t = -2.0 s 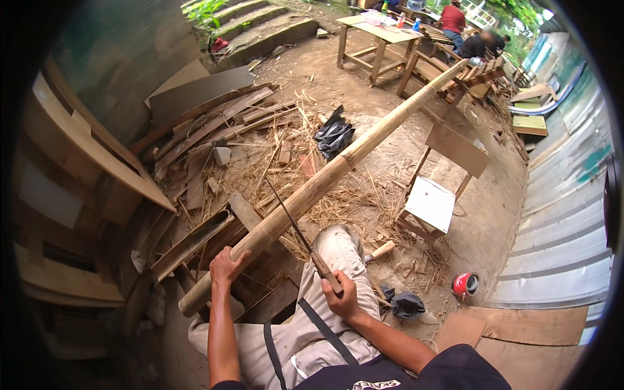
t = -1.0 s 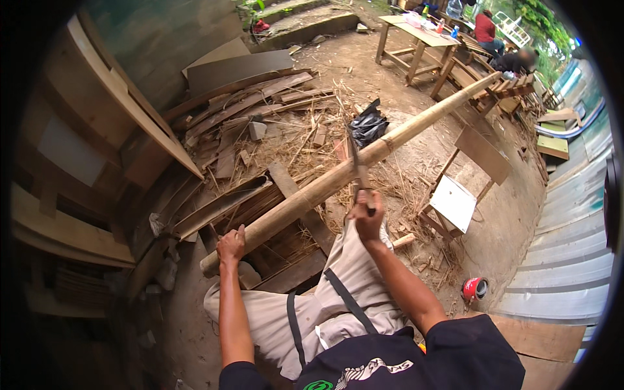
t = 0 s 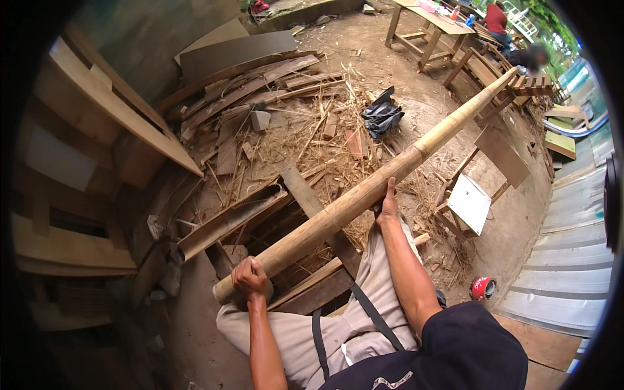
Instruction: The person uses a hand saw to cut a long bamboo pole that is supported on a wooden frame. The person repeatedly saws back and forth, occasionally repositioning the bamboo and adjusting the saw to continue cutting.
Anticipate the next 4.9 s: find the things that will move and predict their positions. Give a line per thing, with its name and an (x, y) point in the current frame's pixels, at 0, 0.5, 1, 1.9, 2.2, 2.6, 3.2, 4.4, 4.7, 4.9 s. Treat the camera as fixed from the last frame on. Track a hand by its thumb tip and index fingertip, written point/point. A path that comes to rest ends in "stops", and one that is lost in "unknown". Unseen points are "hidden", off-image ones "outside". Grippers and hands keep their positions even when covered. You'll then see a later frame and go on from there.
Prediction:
long bamboo pole: (375, 187) (386, 180) (402, 186) (396, 168) (390, 169) (393, 165) (394, 167) stops
hand saw with wooden handle: (377, 207) (373, 211) (409, 203) (398, 212) (390, 224) (393, 226) (391, 218) (365, 189) (406, 231) (359, 186)
left hand: (253, 261)/(252, 259) (247, 262)/(247, 259) (300, 247)/(296, 249) (321, 208)/(302, 205) (331, 213)/(300, 206) (331, 210)/(296, 203) (342, 202)/(307, 194) (339, 199)/(333, 203) stops
right hand: (392, 178)/(379, 181) (389, 181)/(379, 186) (424, 180)/(414, 191) (404, 250)/(405, 254) (400, 250)/(400, 257) (402, 251)/(403, 253) (406, 248)/(408, 255) (388, 210)/(388, 219) (432, 260)/(427, 265) (385, 218)/(386, 226)

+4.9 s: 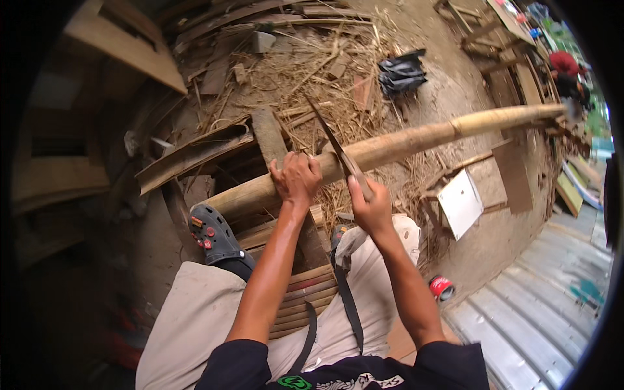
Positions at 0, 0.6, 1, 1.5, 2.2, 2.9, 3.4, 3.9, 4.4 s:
hand saw with wooden handle: (340, 153) (364, 218) (346, 172) (358, 211) (339, 152) (364, 222) (367, 225) (346, 171) (334, 138)
right hand: (357, 202)/(357, 210) (375, 259)/(371, 257) (362, 219)/(359, 225) (369, 261)/(366, 257) (355, 199)/(351, 201) (381, 275)/(374, 271) (384, 273)/(376, 263) (368, 222)/(363, 226) (357, 197)/(354, 207)

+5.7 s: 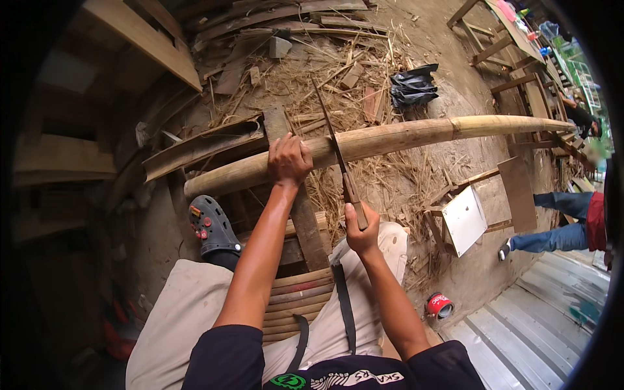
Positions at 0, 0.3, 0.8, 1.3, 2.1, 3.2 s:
long bamboo pole: (392, 136) (394, 144) (396, 154) stops
hand saw with wooden handle: (340, 159) (340, 165) (344, 179) (359, 222) (334, 148) (357, 217)
left hand: (303, 146)/(300, 139) (308, 155)/(296, 144) (306, 171)/(282, 165) (302, 171)/(274, 178) (295, 164)/(275, 179) (287, 164)/(275, 175)
right hand: (351, 211)/(351, 222) (346, 217)/(348, 225) (350, 229)/(353, 240) (367, 275)/(365, 281) (345, 180)/(345, 196) (366, 263)/(365, 274)

